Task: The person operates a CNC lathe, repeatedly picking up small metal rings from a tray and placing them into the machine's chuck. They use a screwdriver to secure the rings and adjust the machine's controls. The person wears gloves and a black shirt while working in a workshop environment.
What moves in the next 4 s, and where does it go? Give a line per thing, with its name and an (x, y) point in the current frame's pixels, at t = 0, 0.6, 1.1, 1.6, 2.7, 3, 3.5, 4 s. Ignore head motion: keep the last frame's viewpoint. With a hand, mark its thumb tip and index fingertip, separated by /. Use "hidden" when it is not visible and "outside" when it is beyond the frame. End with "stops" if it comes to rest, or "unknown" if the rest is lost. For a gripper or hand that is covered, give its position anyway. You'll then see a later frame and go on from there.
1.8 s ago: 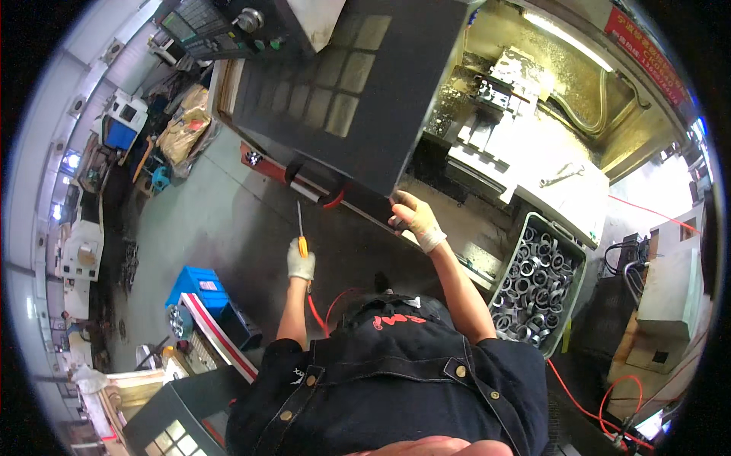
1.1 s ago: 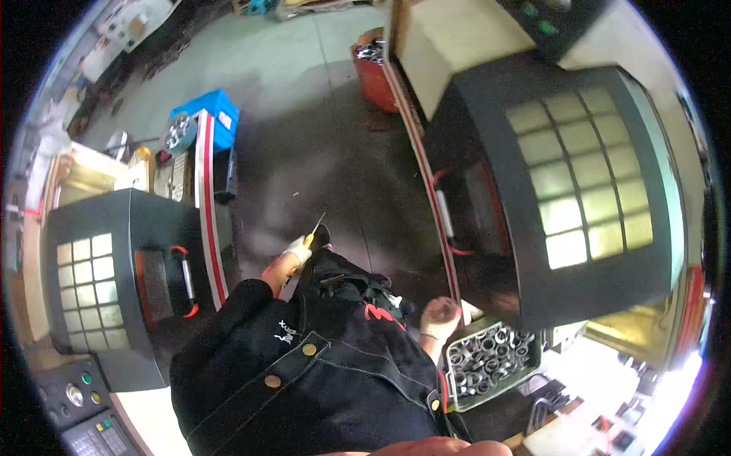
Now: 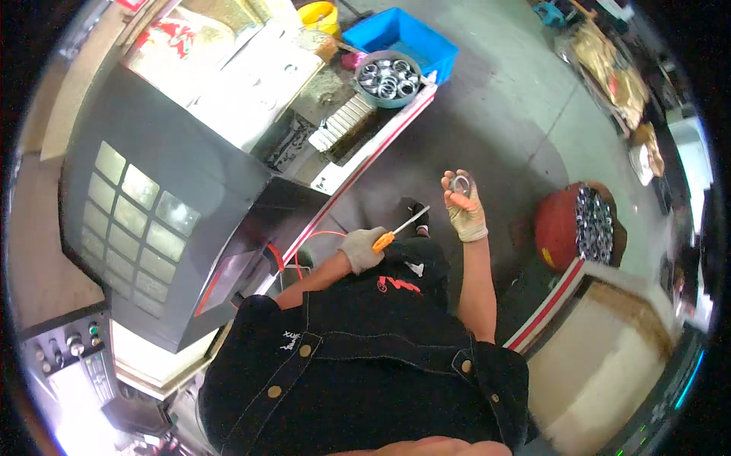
orange-handled screwdriver: (394, 234) (384, 207) (353, 240) (314, 283) (242, 266) (214, 252) (205, 236) (199, 229)
gray sliding lathe door with grid window: (160, 228) (160, 228) (160, 228) (159, 254) (141, 323) stops
small metal ring: (460, 184) (406, 147) (301, 137) hidden (242, 234) (200, 191) (170, 167) (173, 163)
small metal ring: hidden hidden hidden hidden (148, 193) (148, 193) (157, 187) (166, 183)
left hand: (381, 250)/(384, 236) (387, 228)/(381, 217) (357, 253)/(349, 241) (321, 295)/(309, 280) (252, 272)/(246, 268) (223, 257)/(219, 256) (214, 241)/(211, 242) (209, 235)/(206, 237)
right hand: (455, 195)/(460, 174) (402, 131)/(399, 142) (302, 145)/(301, 156) (289, 159)/(280, 163) (233, 225)/(240, 237) (196, 200)/(199, 203) (161, 184)/(169, 174) (171, 175)/(173, 175)

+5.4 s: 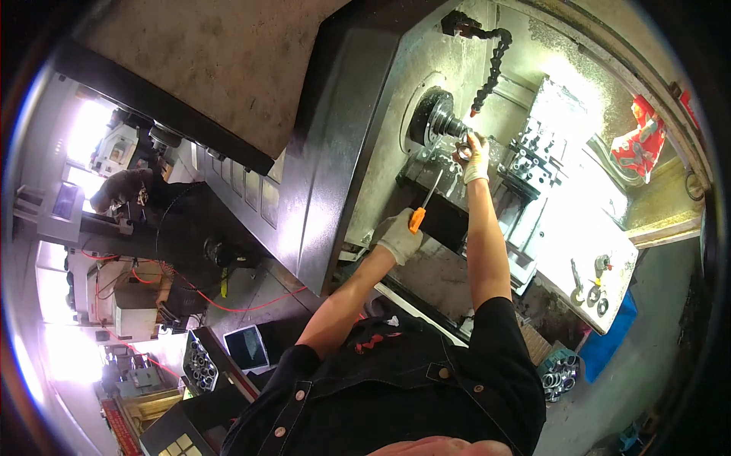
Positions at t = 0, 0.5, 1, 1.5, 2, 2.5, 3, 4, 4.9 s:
orange-handled screwdriver: (423, 209) (419, 231) (404, 254) (221, 237) (240, 185) (253, 183) (294, 180) (327, 291) (399, 425)
gray sliding lathe door with grid window: (276, 205) (276, 205) (276, 205) (276, 205) (276, 205) (276, 205) (242, 195) (287, 215) (427, 380)
small metal ring: (475, 137) (471, 130) (457, 128) (458, 125) (457, 124) (460, 129) hidden hidden hidden
small metal ring: (463, 153) (464, 149) (461, 149) (458, 152) (460, 148) (457, 156) (356, 280) (389, 347) outside
left hand: (417, 230)/(414, 218) (412, 251)/(409, 238) (402, 273)/(401, 260) (239, 250)/(231, 233) (245, 193)/(245, 173) (249, 185)/(249, 171) (281, 199)/(276, 172) (323, 308)/(324, 291) (386, 419)/(399, 421)
right hand: (469, 132)/(472, 133) (455, 134)/(466, 123) (457, 126)/(460, 129) (462, 127)/(463, 124) (459, 128)/(461, 126) (453, 140)/(464, 130) (389, 244)/(384, 242) (435, 317)/(439, 300) outside/(432, 452)

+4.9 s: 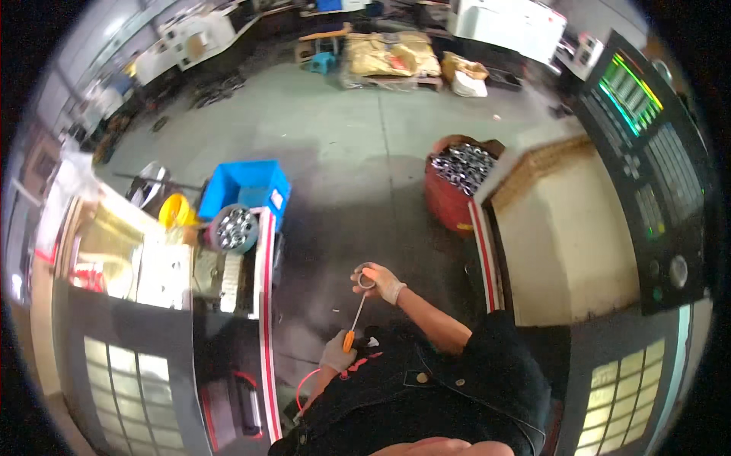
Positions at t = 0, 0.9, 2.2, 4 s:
orange-handled screwdriver: (352, 331) (342, 325) (338, 329) (459, 431)
left hand: (352, 348)/(349, 334) (336, 344)/(338, 330) (334, 346)/(334, 334) (444, 439)/(459, 427)
right hand: (364, 269)/(358, 272) (378, 269)/(366, 278) (426, 341)/(426, 340) outside

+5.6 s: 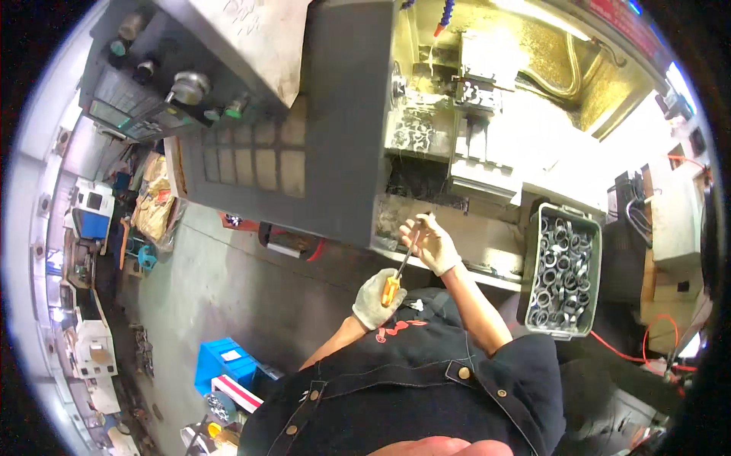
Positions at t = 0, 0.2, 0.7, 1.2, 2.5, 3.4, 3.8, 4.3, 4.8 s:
orange-handled screwdriver: (397, 277) (414, 222) (425, 151) (423, 171) (417, 211) (429, 224) (423, 212) (418, 216) (422, 230)
dark sliding lathe door with grid window: (291, 165) (264, 180) stops
small metal ring: (427, 220) (431, 202) (462, 200) (519, 118) (550, 137) (528, 236) (524, 126) (512, 101) (508, 103)
left hand: (404, 293)/(395, 275) (420, 240)/(409, 226) (424, 170)/(418, 169) (422, 190)/(415, 187) (419, 230)/(411, 223) (425, 243)/(420, 234) (421, 231)/(414, 222) (417, 235)/(410, 228) (419, 247)/(414, 237)
right hand: (431, 217)/(421, 218) (435, 202)/(424, 205) (461, 203)/(453, 206) (511, 131)/(516, 116) (538, 135)/(544, 132) (515, 238)/(519, 240) (510, 135)/(520, 128) (505, 110)/(507, 104) (505, 111)/(507, 105)

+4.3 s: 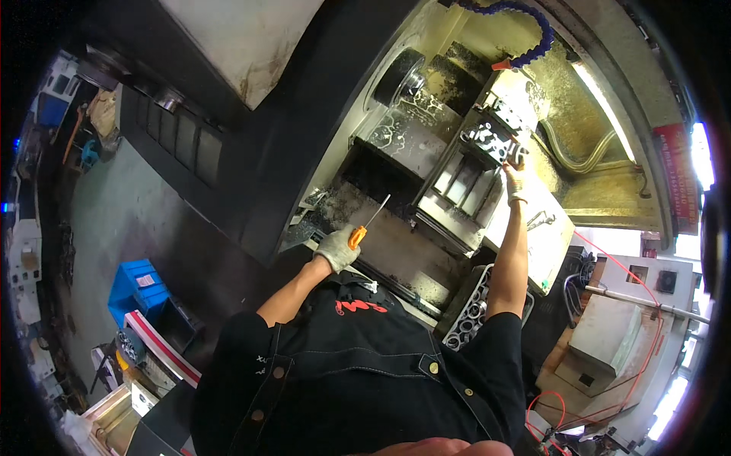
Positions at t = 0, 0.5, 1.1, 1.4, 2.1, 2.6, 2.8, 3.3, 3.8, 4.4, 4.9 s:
orange-handled screwdriver: (364, 227) (364, 240) (355, 237) (319, 251) (331, 258) (355, 231) (357, 215) (366, 169) (369, 153) (377, 156) (380, 135)
small metal ring: (516, 155) (511, 153) (458, 147) (391, 157) (404, 168) (403, 187) (421, 144) (434, 81) (430, 77) (418, 105) (414, 106)
small metal ring: (417, 83) (417, 83) (417, 83) (417, 83) (417, 83) (417, 83) (417, 83) (417, 83) (416, 88) (416, 112) (415, 117)
left hand: (357, 247)/(352, 235) (354, 257)/(353, 244) (349, 254)/(345, 242) (320, 265)/(314, 251) (323, 276)/(319, 271) (346, 250)/(341, 248) (349, 234)/(341, 228) (360, 191)/(349, 183) (363, 177)/(353, 168) (370, 179)/(360, 170) (370, 157)/(360, 149)
right hand: (504, 160)/(510, 155) (503, 159)/(508, 154) (438, 153)/(445, 144) (370, 175)/(376, 161) (391, 177)/(403, 163) (421, 191)/(413, 187) (418, 144)/(412, 140) (404, 89)/(420, 81) (404, 90)/(422, 79) (430, 96)/(422, 97) (421, 99)/(416, 100)

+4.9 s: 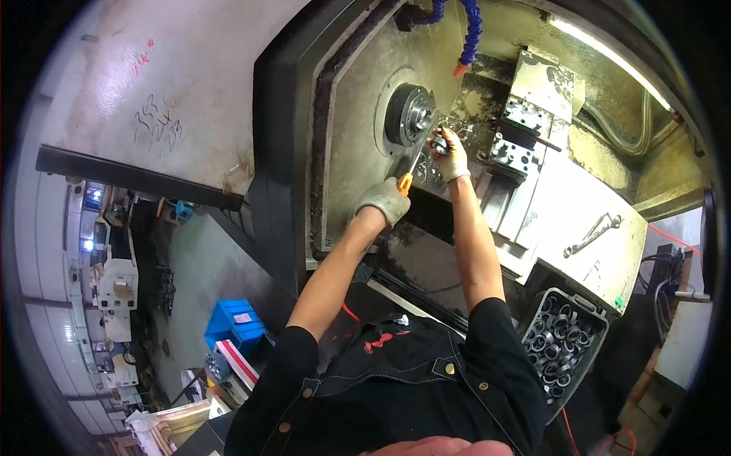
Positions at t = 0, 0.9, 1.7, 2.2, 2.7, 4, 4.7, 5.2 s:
orange-handled screwdriver: (409, 174) (405, 175) (382, 214) (375, 252) (386, 247) (224, 220) (240, 243) (252, 254)
small metal ring: (441, 137) (432, 126) (431, 119) stops
left hand: (401, 197)/(394, 191) (397, 199)/(389, 189) (378, 236)/(370, 223) (375, 270)/(369, 258) (385, 267)/(380, 253) (232, 220)/(220, 201) (256, 249)/(245, 239) (263, 257)/(256, 249)
right hand: (445, 128)/(442, 129) (431, 129)/(432, 129) (421, 129)/(433, 113) (425, 124)/(436, 112) (424, 124)/(434, 116) (429, 125)/(437, 117) (426, 126)/(443, 104) (422, 126)/(437, 106)

